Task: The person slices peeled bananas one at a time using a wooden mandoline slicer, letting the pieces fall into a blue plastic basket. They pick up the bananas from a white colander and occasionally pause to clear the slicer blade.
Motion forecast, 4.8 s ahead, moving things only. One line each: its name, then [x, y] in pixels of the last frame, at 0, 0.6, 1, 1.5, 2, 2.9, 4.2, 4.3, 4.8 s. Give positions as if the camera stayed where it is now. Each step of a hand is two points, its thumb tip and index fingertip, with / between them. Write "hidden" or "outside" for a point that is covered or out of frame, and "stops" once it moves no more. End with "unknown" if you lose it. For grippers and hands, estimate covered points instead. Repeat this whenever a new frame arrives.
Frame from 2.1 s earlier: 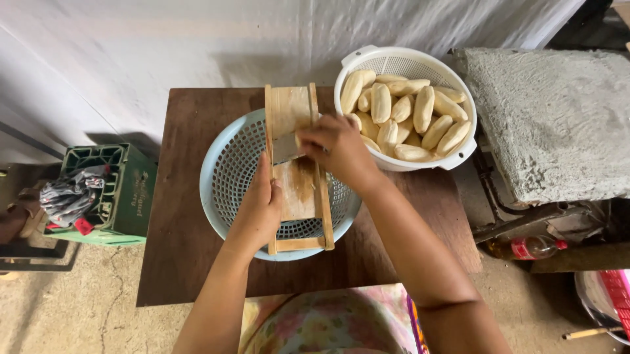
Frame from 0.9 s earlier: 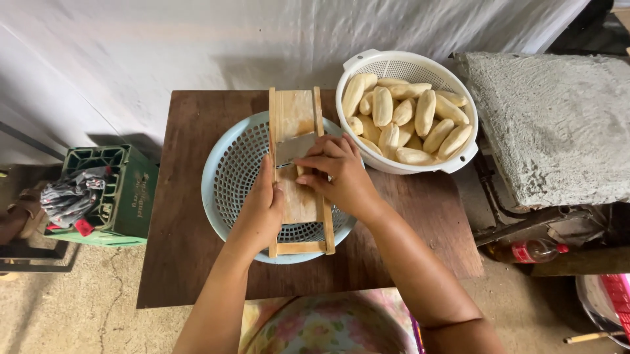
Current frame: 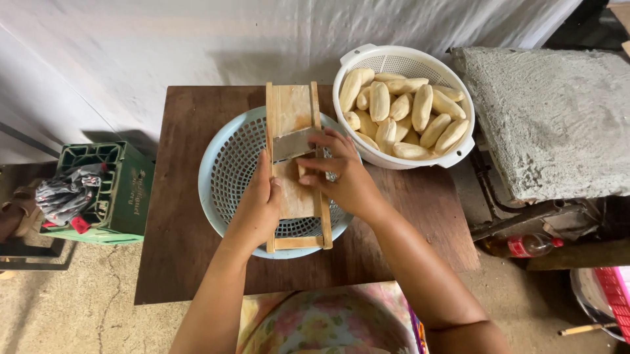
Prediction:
short peeled banana piece: [302, 170] [301, 138] [302, 160] [298, 141] [298, 156] [302, 151] [292, 165] [292, 164] [301, 132]
right hand: [303, 183]/[299, 161] [300, 148]/[298, 129] [299, 173]/[298, 153] [297, 151]/[293, 132] [298, 164]/[298, 146] [302, 160]/[302, 143] [297, 173]/[292, 159] [296, 174]/[291, 160] [305, 138]/[302, 125]

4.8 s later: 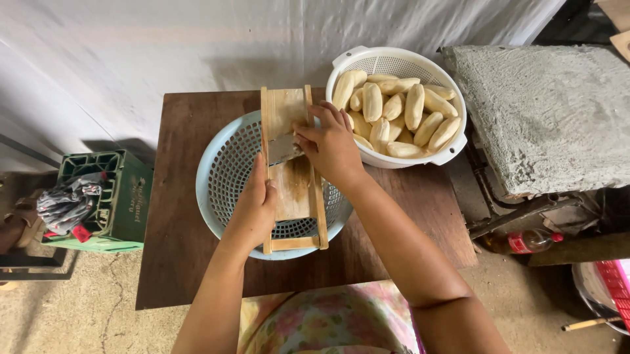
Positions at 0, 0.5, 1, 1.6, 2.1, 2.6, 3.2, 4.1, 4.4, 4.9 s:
wooden mandoline slicer: [291, 168] [293, 169] [291, 171] [291, 169] [292, 169] [292, 169] [292, 168] [257, 145] [259, 157] [289, 170]
short peeled banana piece: [295, 134] [296, 159] hidden hidden hidden hidden hidden hidden hidden hidden
left hand: [272, 183]/[258, 154] [272, 183]/[260, 153] [274, 182]/[259, 152] [273, 182]/[259, 154] [274, 181]/[259, 150] [273, 184]/[258, 156] [273, 183]/[258, 155] [232, 161]/[225, 131] [236, 175]/[227, 146] [271, 187]/[256, 156]
right hand: [299, 140]/[295, 127] [300, 166]/[295, 153] [296, 157]/[292, 148] [301, 146]/[300, 136] [304, 163]/[300, 154] [302, 167]/[300, 159] [303, 149]/[302, 140] [326, 104]/[327, 96] [387, 118]/[385, 113] [369, 138]/[388, 110]

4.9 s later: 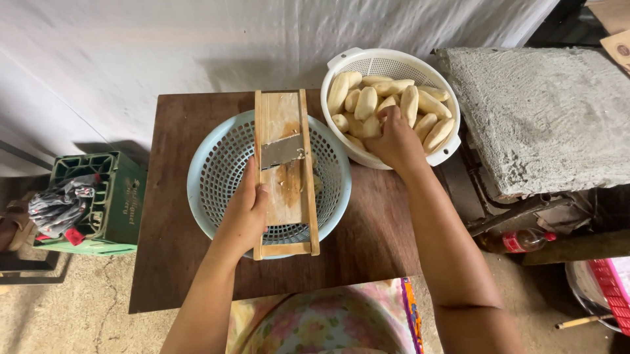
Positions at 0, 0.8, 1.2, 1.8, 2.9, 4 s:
wooden mandoline slicer: [285, 171] [286, 173] [285, 172] [285, 172] [286, 173] [257, 160]
whole peeled banana: [373, 126] [311, 160] [295, 188] [296, 157] [292, 191] [273, 110]
left hand: [266, 188]/[251, 157] [267, 186]/[250, 154] [264, 187]/[250, 159] [266, 190]/[254, 154] [266, 188]/[254, 156] [230, 171]/[228, 143]
right hand: [364, 139]/[383, 111] [316, 161]/[309, 142] [297, 214]/[289, 165] [291, 179]/[289, 137] [293, 219]/[286, 174] [260, 134]/[270, 98]

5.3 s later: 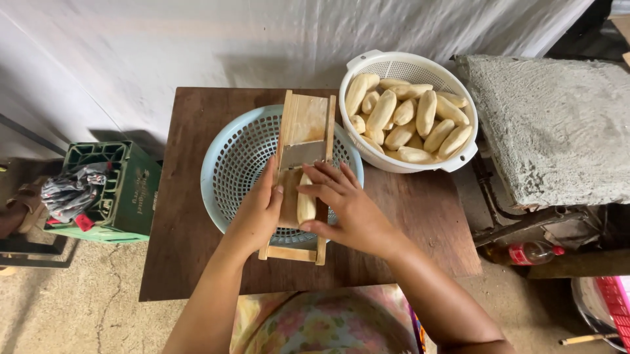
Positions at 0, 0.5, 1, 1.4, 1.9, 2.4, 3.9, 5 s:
whole peeled banana: [306, 200] [308, 167] [316, 129] [308, 195] [309, 175] [315, 129] [308, 126] [311, 186]
right hand: [304, 225]/[302, 186] [306, 189]/[303, 149] [308, 149]/[314, 117] [306, 222]/[304, 184] [304, 198]/[307, 161] [306, 146]/[315, 115] [301, 140]/[309, 110] [304, 204]/[309, 157]

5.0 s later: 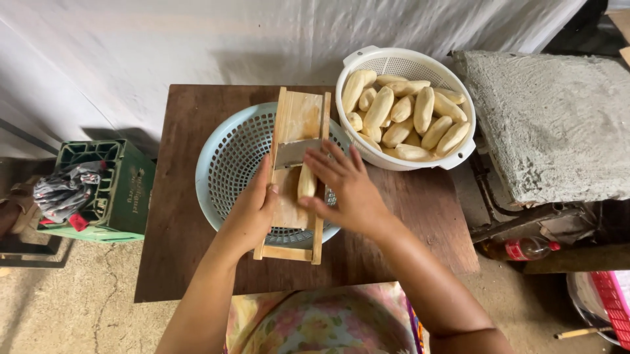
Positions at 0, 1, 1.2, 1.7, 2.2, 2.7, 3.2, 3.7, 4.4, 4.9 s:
whole peeled banana: [307, 183] [308, 155] [310, 126] [304, 189] [308, 131] [305, 174] [307, 130] [304, 173] [303, 187] [312, 126]
right hand: [301, 201]/[305, 153] [302, 178]/[304, 132] [304, 144]/[312, 103] [302, 211]/[303, 161] [303, 146]/[310, 106] [301, 196]/[302, 150] [300, 148]/[308, 110] [300, 191]/[303, 146] [303, 210]/[300, 165] [307, 144]/[314, 106]

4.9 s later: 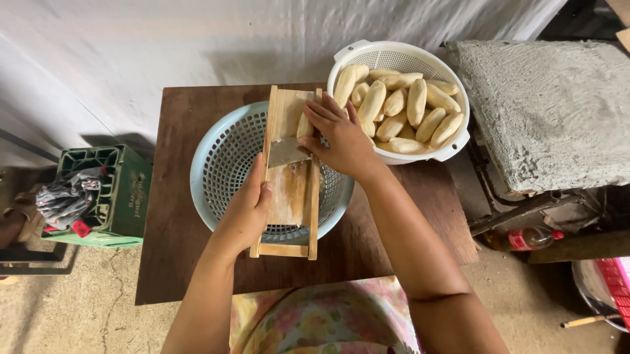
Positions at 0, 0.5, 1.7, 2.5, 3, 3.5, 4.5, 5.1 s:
whole peeled banana: [305, 126] [295, 185] [302, 166] [303, 147] [301, 148] [299, 150] [303, 176] [305, 127]
long thin banana slice: hidden hidden [294, 188] [293, 179] [259, 166] [242, 160] stops
right hand: [301, 144]/[307, 106] [296, 206]/[293, 163] [301, 181]/[301, 143] [306, 213]/[287, 194] [269, 148]/[261, 143] [265, 136]/[266, 124] [301, 196]/[300, 160] [302, 146]/[303, 114]

